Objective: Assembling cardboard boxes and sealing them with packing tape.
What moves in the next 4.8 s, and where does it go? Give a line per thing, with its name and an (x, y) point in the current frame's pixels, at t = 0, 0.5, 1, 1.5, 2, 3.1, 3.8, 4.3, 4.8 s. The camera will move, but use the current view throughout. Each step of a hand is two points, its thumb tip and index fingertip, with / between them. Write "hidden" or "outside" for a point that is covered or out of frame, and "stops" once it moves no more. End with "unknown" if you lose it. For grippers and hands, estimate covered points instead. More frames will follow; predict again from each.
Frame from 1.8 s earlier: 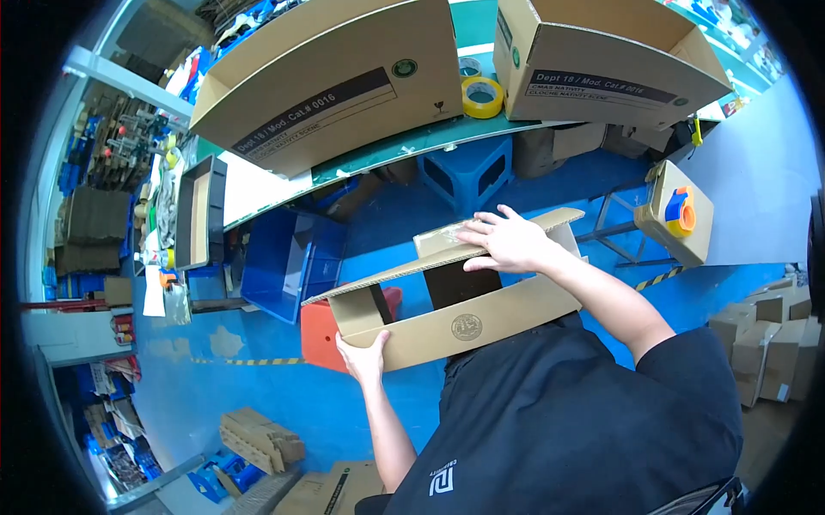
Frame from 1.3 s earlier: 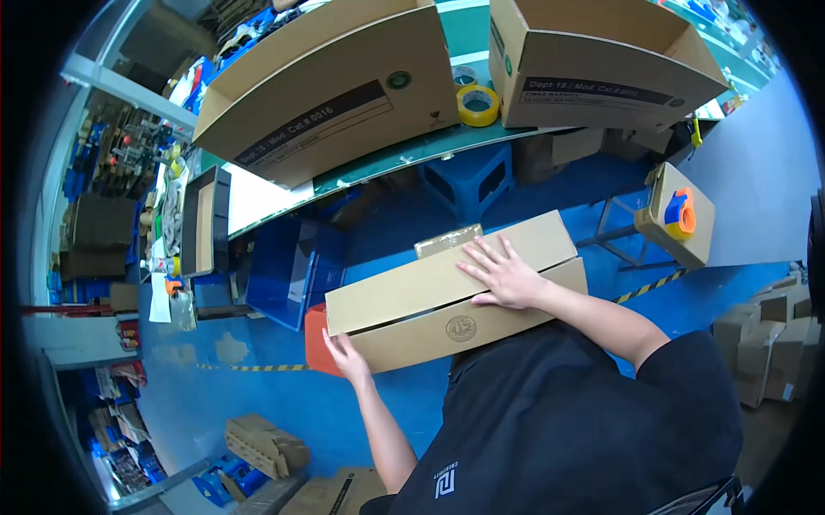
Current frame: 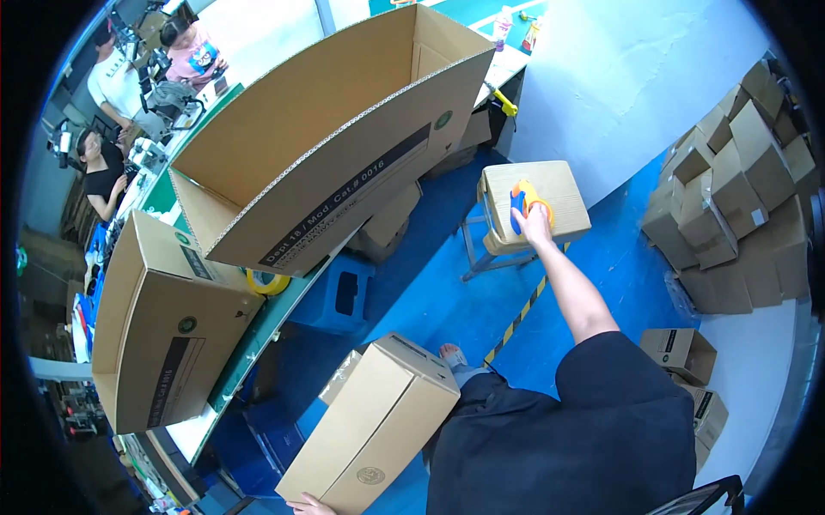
long plain cardboard box with round stamp: (370, 425) (372, 422) (361, 438) (350, 439) stops
blue and orange tape dispenser with tape roll: (530, 209) (524, 205) (378, 397) (341, 470) (340, 467) (349, 470) (344, 469) (341, 472) (336, 472)
left hand: (307, 490)/(285, 496) (306, 487)/(285, 496) (304, 481)/(282, 483) (304, 476)/(284, 466) (312, 478)/(317, 470) (337, 479)/(336, 471) (325, 470)/(329, 466) (323, 465)/(328, 463) (315, 466)/(321, 464)
right hand: (514, 210)/(532, 205) (511, 220)/(525, 210) (405, 426)/(378, 401) (359, 489)/(344, 464) (359, 482)/(357, 460) (372, 486)/(367, 460) (364, 484)/(361, 460) (360, 487)/(357, 461) (351, 485)/(352, 461)

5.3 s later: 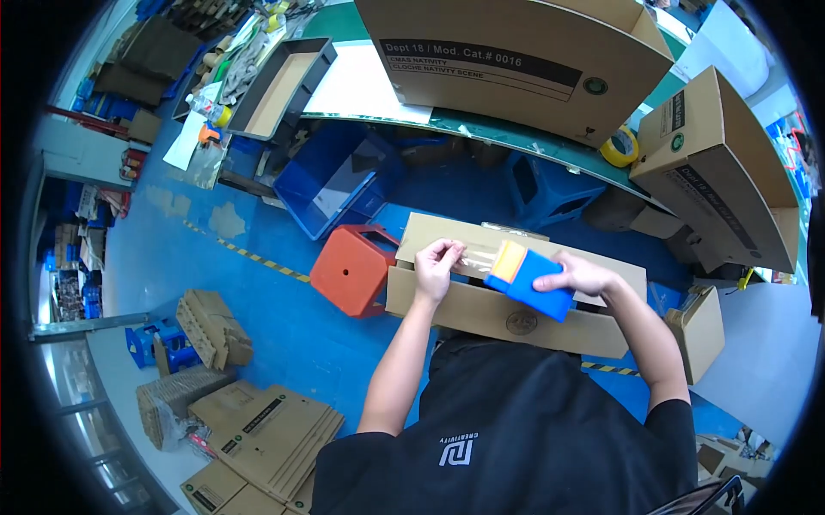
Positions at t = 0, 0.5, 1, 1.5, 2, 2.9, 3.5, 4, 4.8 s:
blue and orange tape dispenser with tape roll: (530, 281) (518, 298) (506, 293) (486, 296) (487, 296) (489, 299) (645, 333) (675, 329) (646, 333)
left hand: (458, 245)/(463, 248) (455, 248)/(460, 256) (408, 247)/(414, 254) (366, 245)/(371, 249) (379, 248)/(386, 250) (418, 247)/(412, 249) (402, 245)/(394, 244) (398, 246)/(387, 247) (635, 336)/(653, 317)
right hand: (533, 289)/(533, 286) (516, 304)/(526, 297) (504, 303)/(516, 293) (476, 304)/(497, 293) (476, 301)/(502, 293) (479, 300)/(497, 293) (649, 342)/(653, 338) (678, 339)/(679, 333) (647, 338)/(649, 333)

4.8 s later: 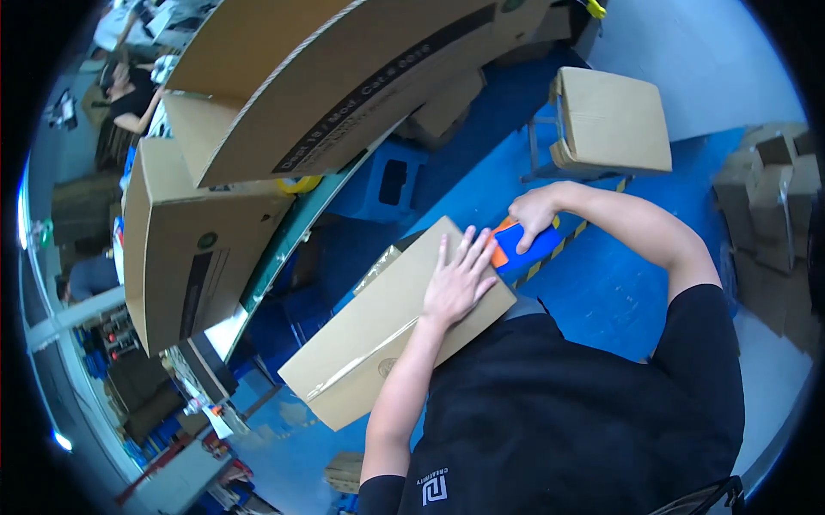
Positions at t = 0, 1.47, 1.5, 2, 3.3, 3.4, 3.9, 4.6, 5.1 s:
blue and orange tape dispenser with tape roll: (523, 243) (556, 290) (559, 293) (523, 363) (515, 377) (517, 373) (554, 365) (547, 352) (549, 346)
left hand: (494, 284)/(494, 244) (490, 269)/(471, 271) (489, 272)/(471, 274) (494, 320)/(501, 302) (417, 215)/(416, 229) (426, 218)/(426, 231) (440, 240)/(433, 233) (460, 257)/(447, 258) (473, 370)/(470, 342)
right hand: (523, 256)/(535, 230) (551, 296)/(562, 291) (553, 300)/(563, 294) (521, 386)/(533, 373) (511, 390)/(523, 383) (511, 383)/(523, 377) (539, 361)/(552, 365) (537, 359)/(546, 359) (540, 352)/(546, 352)

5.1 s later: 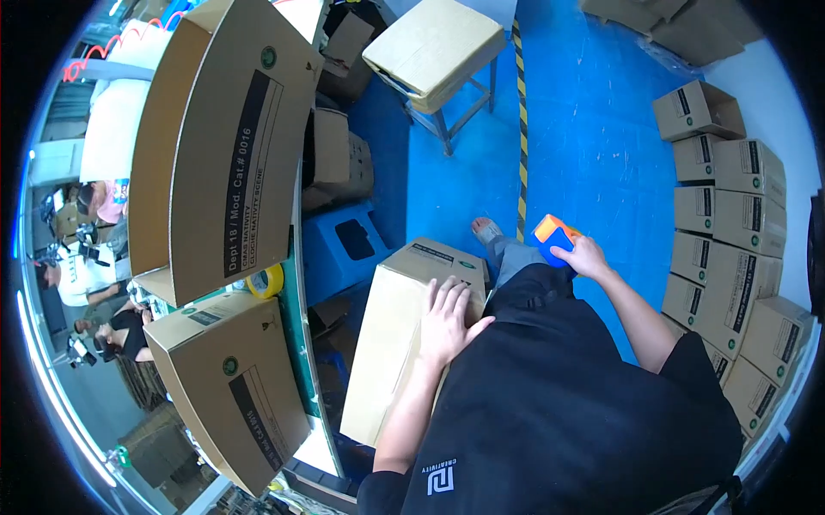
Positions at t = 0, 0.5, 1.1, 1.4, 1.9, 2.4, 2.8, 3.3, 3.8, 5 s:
blue and orange tape dispenser with tape roll: (557, 241) (560, 246) (558, 245) (542, 261) (514, 373) (495, 442) (532, 450) (511, 458) (492, 458) (492, 445)
left hand: (491, 311)/(468, 291) (466, 268)/(462, 247) (483, 275)/(477, 272) (477, 245)/(469, 237) (464, 377)/(480, 358) (449, 440)/(455, 433) (360, 478)/(366, 478) (340, 444)/(347, 446) (334, 420)/(341, 422) (371, 402)/(377, 407)
right hand: (552, 251)/(562, 248) (555, 251)/(566, 250) (557, 253)/(564, 248) (548, 276)/(549, 260) (531, 392)/(527, 369) (511, 457)/(507, 434) (541, 457)/(536, 440) (515, 468)/(516, 450) (493, 467)/(500, 450) (484, 452)/(501, 438)

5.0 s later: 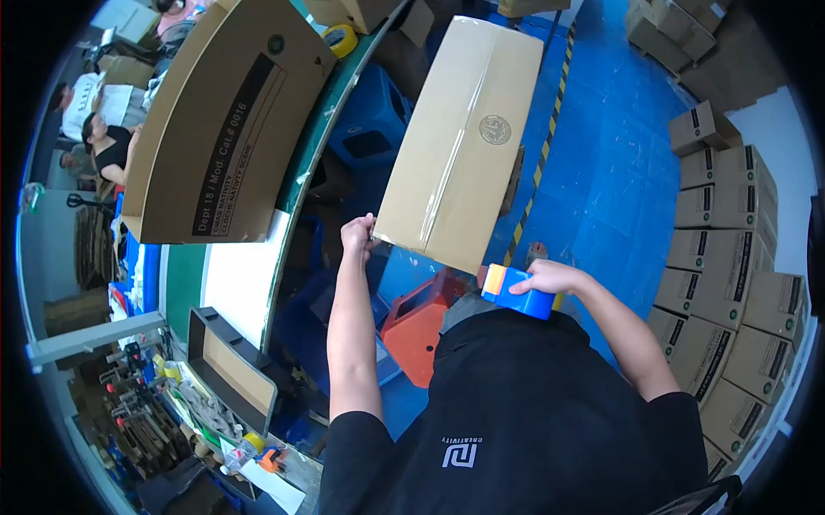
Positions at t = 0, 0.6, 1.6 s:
blue and orange tape dispenser with tape roll: (520, 291) (547, 240) (463, 136)
left hand: (368, 212)/(373, 221) (386, 203)/(390, 212) (373, 231)/(370, 216)
right hand: (511, 291)/(528, 290) (534, 239)/(555, 231) (472, 105)/(469, 132)

